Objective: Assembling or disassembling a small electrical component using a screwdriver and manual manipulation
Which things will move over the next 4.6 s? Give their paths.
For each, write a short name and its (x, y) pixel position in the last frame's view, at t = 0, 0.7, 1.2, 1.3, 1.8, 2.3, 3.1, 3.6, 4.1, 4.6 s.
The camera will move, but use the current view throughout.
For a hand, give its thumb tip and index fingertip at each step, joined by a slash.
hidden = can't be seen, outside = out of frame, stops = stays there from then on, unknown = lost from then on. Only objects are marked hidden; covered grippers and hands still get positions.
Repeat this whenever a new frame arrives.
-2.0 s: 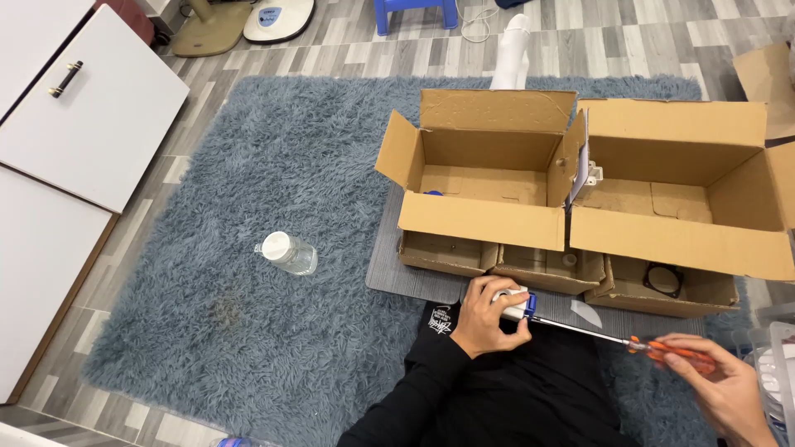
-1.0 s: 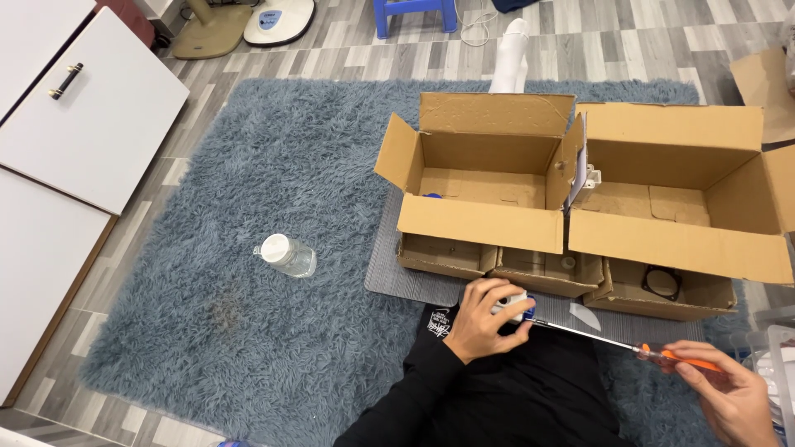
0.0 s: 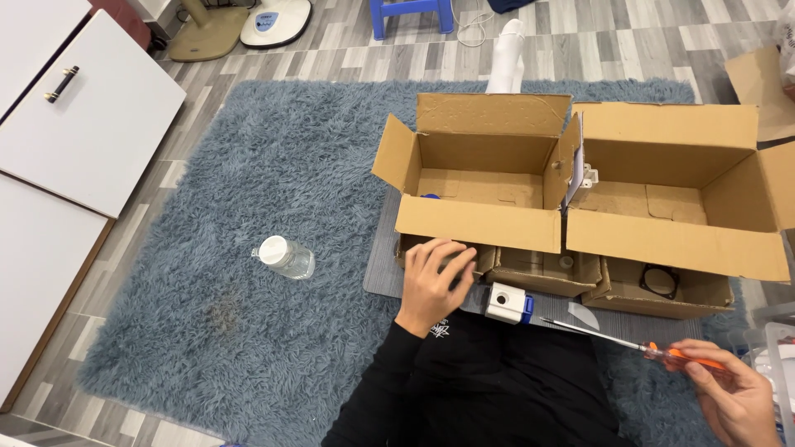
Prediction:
orange-handled screwdriver: (643, 348) (645, 347) (647, 349) (648, 350) (643, 361) (631, 352) (621, 344) stops
left hand: (469, 262)/(472, 249) (522, 337)/(524, 297) (515, 325)/(524, 296) (514, 325)/(523, 301) (508, 323)/(528, 302) (520, 324)/(528, 305) (520, 321)/(524, 307) stops
right hand: (693, 370)/(685, 357) (711, 370)/(699, 353) (718, 369)/(705, 358) (719, 372)/(706, 359) (712, 375)/(705, 364) (693, 368)/(689, 358) (684, 349)/(667, 353) (669, 359)/(656, 352) (679, 348)/(647, 343) (662, 363)/(657, 340)

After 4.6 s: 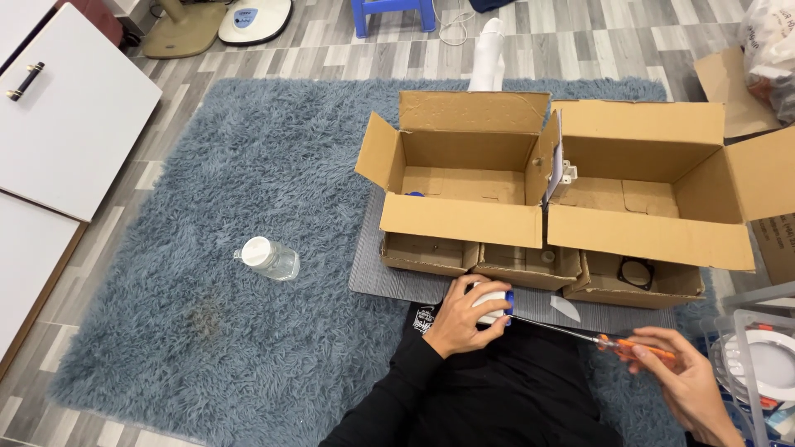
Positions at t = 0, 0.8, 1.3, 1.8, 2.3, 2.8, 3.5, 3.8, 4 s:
orange-handled screwdriver: (599, 340) (599, 339) (598, 338) (596, 343) (601, 339) (601, 350) stops
right hand: (641, 354)/(636, 333) (637, 352)/(627, 338) (638, 341)/(625, 338) (644, 335)/(618, 344) (641, 364)/(639, 342) (645, 367)/(643, 355) (647, 379)/(651, 365) (652, 354)/(636, 351) (646, 363)/(643, 351)

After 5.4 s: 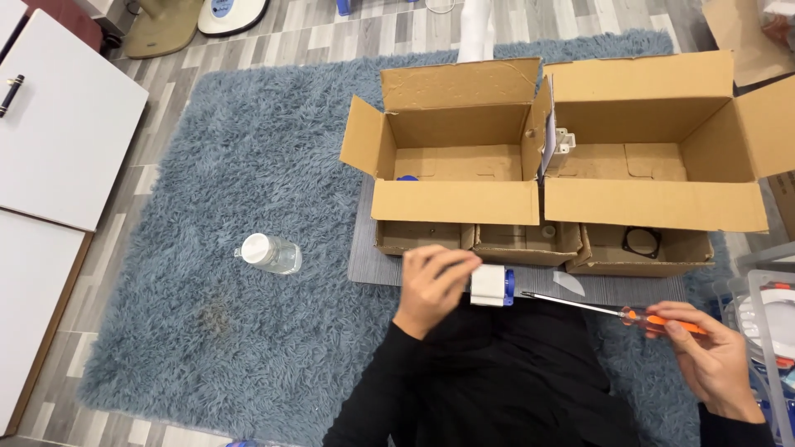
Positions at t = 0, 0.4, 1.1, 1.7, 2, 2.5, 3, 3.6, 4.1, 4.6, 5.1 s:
left hand: (467, 266)/(477, 260) (460, 252)/(444, 259) (508, 311)/(498, 264) (496, 291)/(498, 272) (515, 304)/(506, 282) (509, 295)/(512, 277) (509, 297)/(511, 279) (507, 299)/(515, 284) stops
right hand: (671, 327)/(661, 317) (670, 329)/(661, 315) (681, 324)/(668, 308) (682, 327)/(668, 313) (675, 328)/(664, 315) (664, 326)/(654, 314) (650, 321)/(636, 319) (651, 311)/(632, 313) (638, 332)/(636, 303) (650, 332)/(647, 311) (647, 324)/(640, 313)

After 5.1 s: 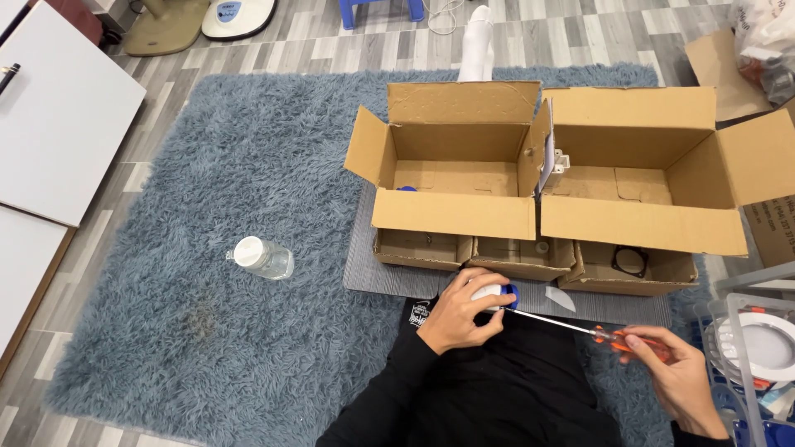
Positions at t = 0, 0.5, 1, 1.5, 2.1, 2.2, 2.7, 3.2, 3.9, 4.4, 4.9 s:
orange-handled screwdriver: (593, 333) (592, 334) (592, 331) (595, 332) (601, 332) (600, 333) (605, 335) (610, 332) (620, 325) (614, 324) (606, 333)
left hand: (500, 312)/(512, 299) (497, 314)/(511, 298) (497, 313)/(511, 299) (499, 314)/(510, 300) (500, 310)/(506, 299) (501, 308)/(502, 297) (503, 309)/(507, 300) (480, 291)/(486, 285) (479, 294)/(468, 285) (494, 309)/(489, 270) (487, 311)/(495, 290)
right hand: (633, 343)/(626, 332) (634, 334)/(620, 329) (644, 333)/(623, 326) (638, 339)/(628, 329) (642, 347)/(636, 335) (645, 349)/(638, 337) (648, 353)/(644, 343) (650, 361)/(651, 341) (672, 348)/(671, 336) (669, 347)/(667, 331) (663, 346)/(664, 336)

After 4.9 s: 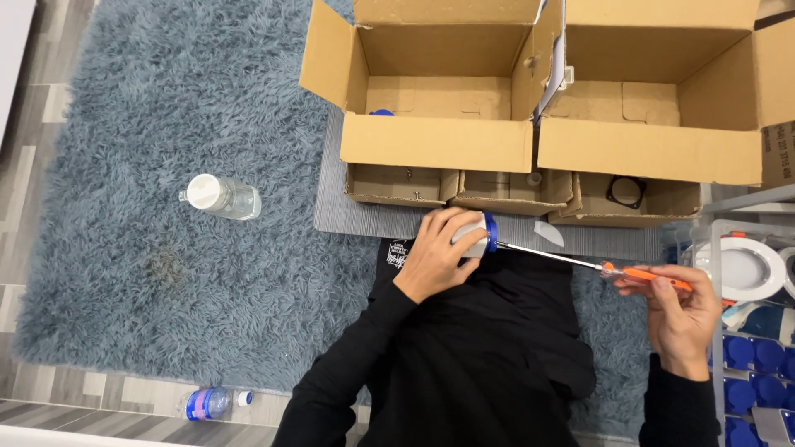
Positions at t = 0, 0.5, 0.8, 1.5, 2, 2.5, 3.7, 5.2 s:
orange-handled screwdriver: (599, 267) (591, 266) (589, 267) (585, 272) (583, 274) (580, 274) (582, 272) (593, 276)
left hand: (475, 252)/(484, 230) (491, 254)/(491, 236) (490, 252)/(493, 235) (488, 255)/(495, 241) (486, 254)/(496, 241) (484, 255)/(495, 243) (484, 257)/(494, 245) (482, 252)/(489, 243)
right hand: (658, 280)/(660, 270) (649, 280)/(649, 270) (644, 276)/(643, 267) (629, 281)/(628, 264) (623, 265)/(613, 256) (626, 251)/(602, 257) (632, 254)/(608, 253) (638, 272)/(630, 266)

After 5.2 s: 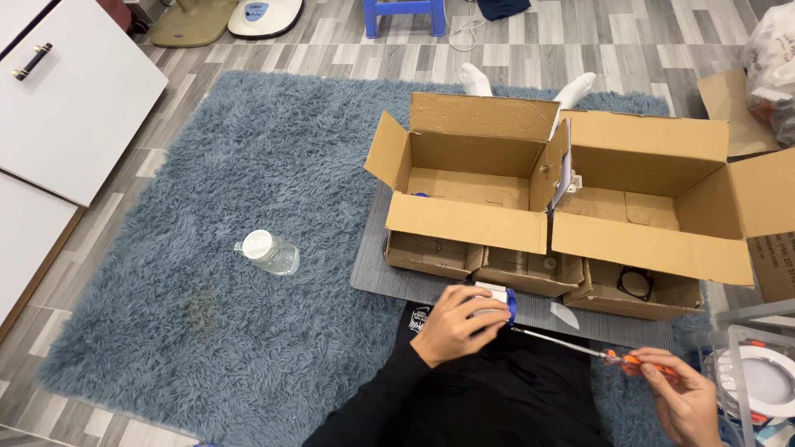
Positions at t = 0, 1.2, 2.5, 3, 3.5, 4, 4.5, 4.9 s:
orange-handled screwdriver: (601, 355) (512, 388) (511, 388) (521, 381) stops
blue socket cover: (511, 307) (509, 308) (496, 304) (508, 327) (525, 354) (529, 361) (496, 327) (486, 314)
black rubber gasket: hidden hidden hidden hidden (535, 356) (539, 362) (558, 345) (625, 286)
left hand: (500, 322)/(507, 313) (499, 338)/(512, 306) (503, 327)/(506, 296) (521, 362)/(518, 325) (530, 385)/(527, 350) (532, 393)/(529, 360) (518, 360)/(499, 325) (506, 350)/(486, 306)
right hand: (649, 371)/(641, 364) (536, 402)/(527, 391) (533, 400)/(525, 393) (539, 380)/(535, 369) (548, 352)/(544, 333) (547, 352)/(551, 334) (585, 344)/(590, 333) (671, 301)/(675, 283)

